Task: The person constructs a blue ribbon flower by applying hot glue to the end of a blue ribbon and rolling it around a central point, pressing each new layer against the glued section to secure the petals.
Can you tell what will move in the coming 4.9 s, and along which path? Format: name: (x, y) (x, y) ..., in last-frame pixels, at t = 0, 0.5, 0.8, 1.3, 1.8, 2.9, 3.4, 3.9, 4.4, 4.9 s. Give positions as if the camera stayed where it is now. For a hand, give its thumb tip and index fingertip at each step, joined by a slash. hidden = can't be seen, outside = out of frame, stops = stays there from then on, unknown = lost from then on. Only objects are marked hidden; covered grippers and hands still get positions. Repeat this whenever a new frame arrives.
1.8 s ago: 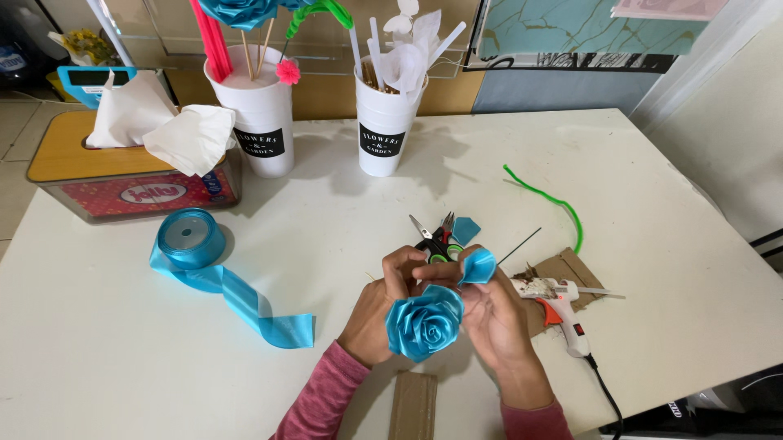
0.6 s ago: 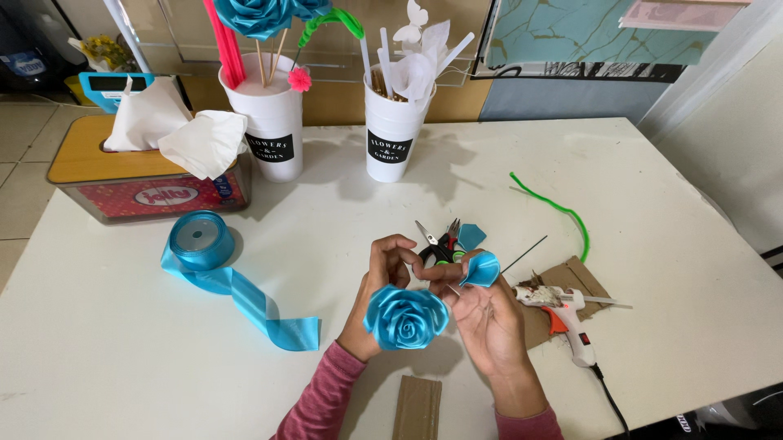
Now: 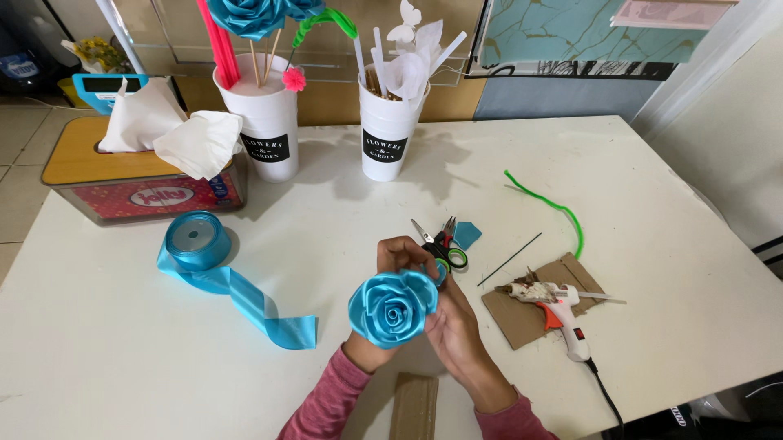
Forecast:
blue ribbon rose on a stick: (393, 308) (468, 312) (461, 333) (441, 322) (406, 320) (387, 313) (394, 308) stops
blue ribbon petal: (440, 270) (417, 266) (404, 280) (423, 265) (446, 259) (423, 300) (428, 294) (423, 294) (428, 293) (430, 291)
left hand: (433, 284)/(418, 257) (440, 356)/(440, 280) (445, 357)/(455, 276) (455, 359)/(434, 290) (442, 356)/(427, 304) (363, 326)/(381, 291) (375, 316)/(401, 273) (370, 309)/(401, 270) (375, 307)/(410, 279) (374, 312)/(389, 272)
right hand: (434, 280)/(417, 255) (428, 286)/(417, 296) (424, 307)/(417, 292) (442, 310)/(437, 267) (440, 273)/(436, 266) (414, 301)/(409, 292) (412, 296)/(410, 287) (404, 296)/(397, 290) (407, 299)/(402, 288) (408, 297)/(405, 283)

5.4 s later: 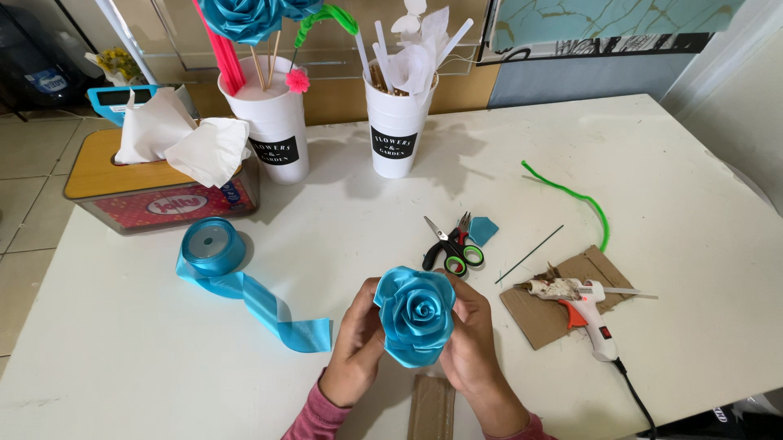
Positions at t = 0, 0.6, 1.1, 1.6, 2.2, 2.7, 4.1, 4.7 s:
blue ribbon rose on a stick: (415, 315) (398, 301) (400, 290) (416, 302) (418, 314) (421, 325) (422, 322) (419, 317)
blue ribbon petal: (445, 291) (442, 286) (443, 316) (437, 335) (450, 324) (458, 319) (457, 315) (455, 312)
left hand: (397, 321)/(404, 303) (385, 315)/(402, 299) (389, 300)/(382, 264) (392, 302)/(383, 278) (394, 308)/(388, 289) (396, 315)/(384, 297) (404, 317)/(385, 297) (402, 316)/(385, 291)
right hand: (425, 306)/(420, 297) (429, 298)/(428, 285) (426, 328)/(430, 325) (419, 328)/(427, 330) (424, 321)/(433, 308) (434, 322)/(443, 305) (436, 315)/(443, 299) (433, 313)/(437, 299)

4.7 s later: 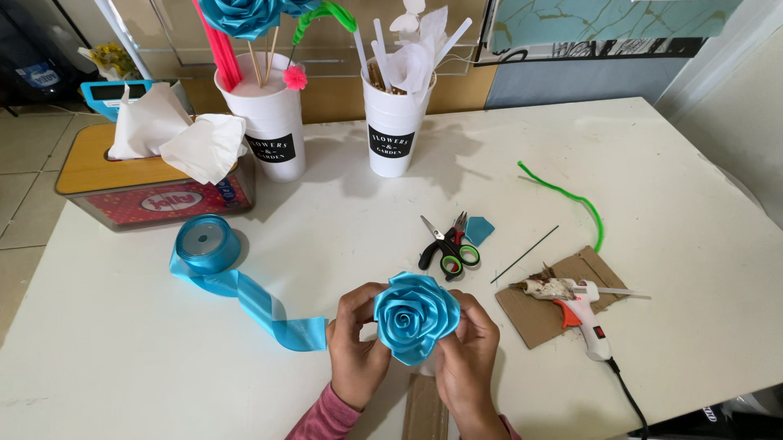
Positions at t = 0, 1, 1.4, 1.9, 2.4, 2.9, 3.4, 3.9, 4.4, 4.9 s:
blue ribbon rose on a stick: (415, 318) (428, 334) (428, 334) (407, 319) (376, 296) (393, 294) (384, 305) (337, 309) (323, 270) (403, 340)
blue ribbon petal: (450, 313) (443, 295) (441, 298) (442, 276) (478, 227) (463, 246) (439, 278) (395, 335) (395, 335) hidden
blue ribbon petal: (478, 229) (478, 229) (478, 229) (478, 229) (471, 259) (463, 296) (448, 304) (417, 306) (406, 269) (448, 279)
left hand: (398, 316)/(381, 291) (419, 324)/(423, 313) (420, 328)/(423, 331) (405, 312)/(406, 326) (377, 309)/(382, 322) (428, 318)/(424, 301) (420, 325)/(420, 295) (396, 296)/(388, 293) (382, 262)/(376, 284) (429, 296)/(442, 272)
right hand: (428, 314)/(432, 299) (439, 300)/(434, 293) (437, 314)/(439, 308) (450, 290)/(444, 279) (478, 230)/(487, 220) (472, 308)/(482, 288) (445, 314)/(461, 292) (399, 340)/(397, 314) (459, 282)/(434, 285) (456, 290)/(470, 277)

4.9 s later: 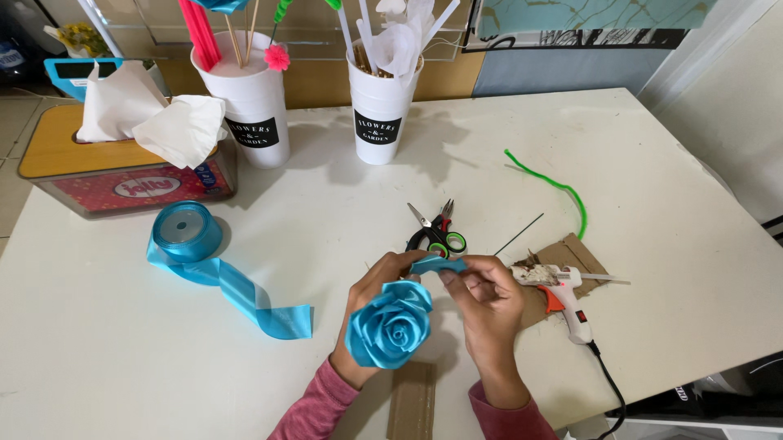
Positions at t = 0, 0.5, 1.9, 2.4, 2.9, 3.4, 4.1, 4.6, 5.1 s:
blue ribbon rose on a stick: (390, 325) (369, 319) (360, 317) (362, 320) (362, 322) (344, 314) (347, 320) (349, 321) (354, 325)
blue ribbon petal: (437, 264) (430, 272) (445, 302) (447, 307) (448, 309) (431, 293) (439, 292) stops
white hot glue gun: (559, 287) (559, 287) (559, 287) (559, 287) (559, 287) (559, 287) (574, 277) (545, 311) (530, 314)
left hand: (417, 281)/(430, 256) (428, 291)/(425, 267) (434, 306)/(432, 293) (437, 313)/(439, 300) (438, 309)/(437, 298) (420, 292)/(417, 288) (431, 301)/(428, 276) (430, 296)/(424, 293) (433, 298)/(430, 296)
right hand: (444, 276)/(458, 263) (444, 278)/(442, 265) (450, 293)/(429, 284) (447, 298)/(441, 285) (443, 293)/(442, 282) (536, 278)/(533, 267) (555, 305)/(595, 294) (523, 348)/(560, 368) (514, 347)/(533, 349)

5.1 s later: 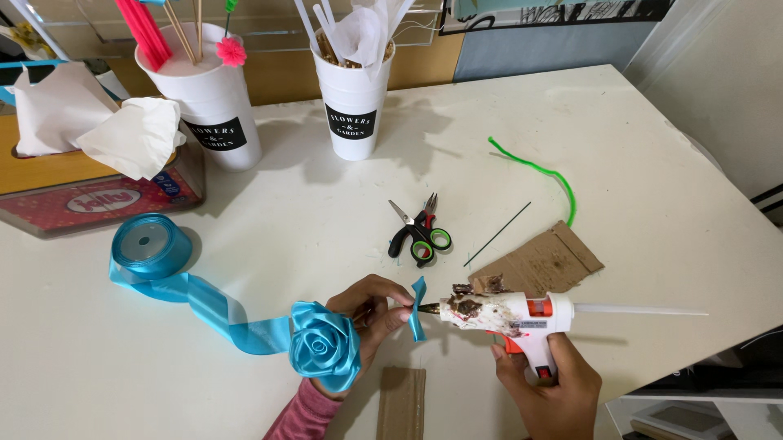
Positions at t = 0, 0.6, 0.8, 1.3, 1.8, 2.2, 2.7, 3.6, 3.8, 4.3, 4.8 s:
blue ribbon rose on a stick: (324, 345) (325, 344) (325, 344) (324, 343) (324, 344) (323, 343) (318, 338) (311, 333) (310, 333) (323, 333) (306, 336)
blue ribbon petal: (417, 308) (416, 311) (418, 311) (419, 309) (420, 307) (420, 306) (410, 302) (402, 303) (398, 299) (403, 295) (388, 287)
white hot glue gun: (514, 319) (509, 322) (509, 323) (506, 322) (510, 323) (511, 322) (504, 322) (573, 277) (560, 279) stops
left hand: (410, 310)/(406, 307) (414, 315)/(417, 291) (414, 314)/(413, 290) (411, 311)/(413, 293) (413, 309)/(413, 289) (413, 307)/(413, 290) (411, 306)/(413, 292) (396, 297)/(401, 292) (401, 300)/(396, 291) (403, 303)/(405, 288) (381, 290)/(386, 281)
right hand: (500, 351)/(520, 352) (502, 351)/(526, 365) (499, 352)/(523, 361) (499, 353)/(514, 349) (497, 353)/(527, 371) (499, 351)/(521, 363) (496, 349)/(515, 345) (558, 310)/(570, 309) (543, 303)/(591, 278) (412, 310)/(417, 279) (401, 298)/(412, 269)

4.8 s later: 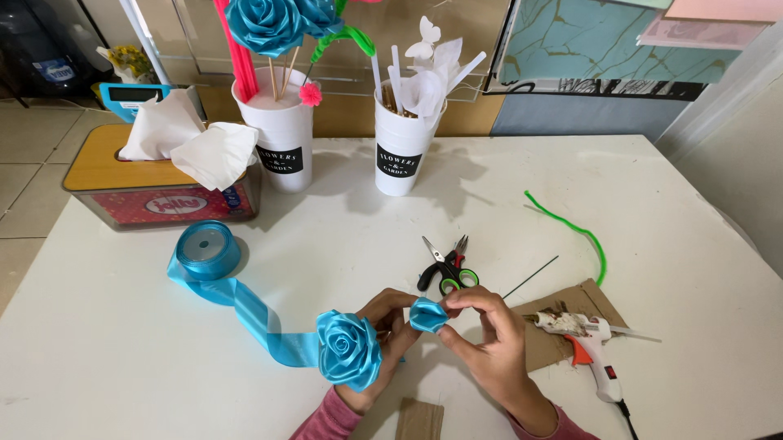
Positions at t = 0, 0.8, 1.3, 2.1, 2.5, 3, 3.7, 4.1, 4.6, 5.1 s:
blue ribbon rose on a stick: (347, 350) (350, 351) (346, 347) (351, 350) (360, 346) (366, 353) (349, 307) (342, 312) (252, 275) (392, 318)
blue ribbon petal: (427, 315) (438, 314) (432, 310) (432, 320) (458, 343) (459, 361) (418, 351) (443, 318) (464, 291) (449, 316)
left hand: (420, 317)/(425, 309) (432, 322)/(433, 312) (428, 312)/(428, 306) (431, 316)/(432, 315) (449, 347)/(428, 281) (448, 348)/(441, 295) (389, 257)/(402, 226) (399, 266)/(427, 234) (356, 254)/(361, 189) (432, 320)/(417, 319)
right hand: (438, 327)/(452, 301) (440, 327)/(462, 300) (445, 328)/(461, 293) (450, 339)/(461, 293) (444, 338)/(431, 331) (452, 352)/(457, 348) (426, 338)/(402, 322) (440, 310)/(431, 316) (461, 289)/(449, 287) (456, 320)/(451, 302)

